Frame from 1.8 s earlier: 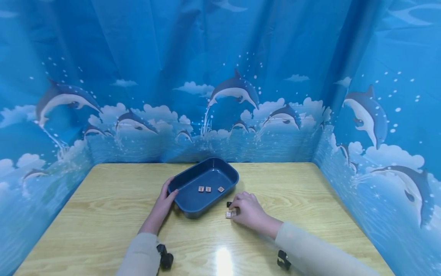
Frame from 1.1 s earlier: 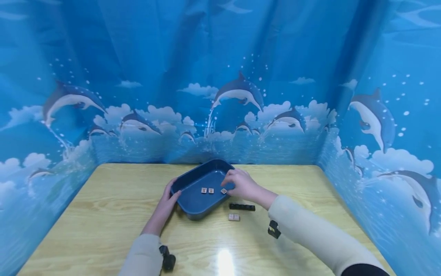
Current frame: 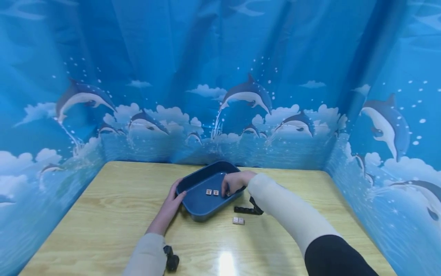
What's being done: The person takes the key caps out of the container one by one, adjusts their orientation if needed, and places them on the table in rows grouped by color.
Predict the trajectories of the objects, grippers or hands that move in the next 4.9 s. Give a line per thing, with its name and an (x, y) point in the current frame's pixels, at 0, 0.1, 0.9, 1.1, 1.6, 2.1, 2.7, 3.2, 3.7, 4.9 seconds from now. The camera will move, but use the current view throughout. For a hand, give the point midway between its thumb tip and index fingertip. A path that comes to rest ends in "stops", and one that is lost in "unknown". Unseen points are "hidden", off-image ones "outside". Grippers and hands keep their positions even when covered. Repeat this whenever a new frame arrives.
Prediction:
pink key cap: (227, 193) (227, 193) (231, 184) (235, 183) (239, 187) (244, 201) (252, 210) (249, 217) (248, 221) (247, 220)
right hand: (225, 196) (225, 196) (231, 187) (232, 187) (235, 190) (241, 200) (249, 210) (246, 216) (247, 221) (246, 221)

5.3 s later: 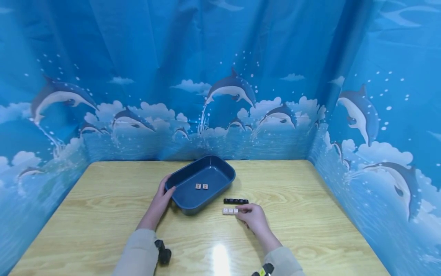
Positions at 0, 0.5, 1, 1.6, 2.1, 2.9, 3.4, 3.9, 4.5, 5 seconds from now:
pink key cap: (205, 186) (205, 186) (205, 186) (205, 186) (205, 186) (205, 186) (206, 187) (207, 187) (214, 183) (224, 180)
right hand: (235, 212) (235, 212) (236, 211) (229, 186) (211, 181) (203, 192) (205, 191) (208, 192) (215, 186) (223, 184)

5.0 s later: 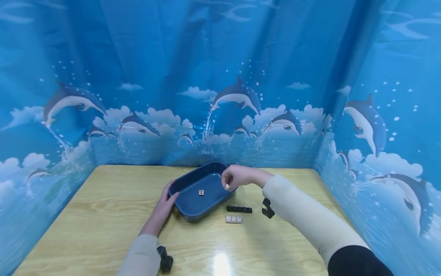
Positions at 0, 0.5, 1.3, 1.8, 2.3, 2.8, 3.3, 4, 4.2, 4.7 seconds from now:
pink key cap: (227, 186) (237, 196) (249, 212) (251, 218) (248, 219) stops
right hand: (226, 190) (234, 199) (245, 213) (249, 218) (247, 221) stops

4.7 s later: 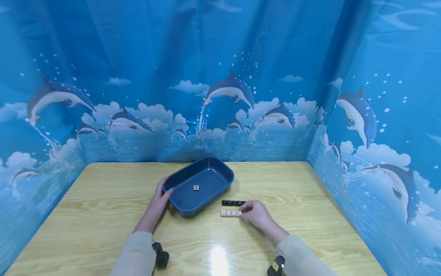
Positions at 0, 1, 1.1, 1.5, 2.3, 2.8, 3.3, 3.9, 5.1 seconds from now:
pink key cap: (196, 188) (196, 188) (196, 188) (196, 188) (196, 188) (196, 188) (196, 188) (195, 188) (211, 181)
right hand: (239, 214) (239, 215) (239, 214) (239, 210) (220, 182) (205, 182) (198, 186) (196, 192) (211, 185)

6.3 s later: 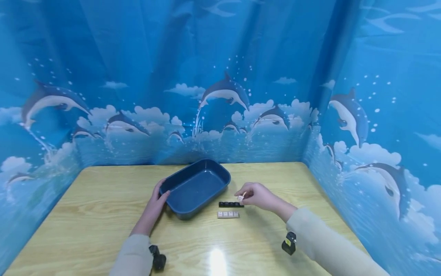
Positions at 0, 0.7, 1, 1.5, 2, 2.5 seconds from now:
pink key cap: (240, 198) (243, 212) stops
right hand: (237, 200) (242, 215) stops

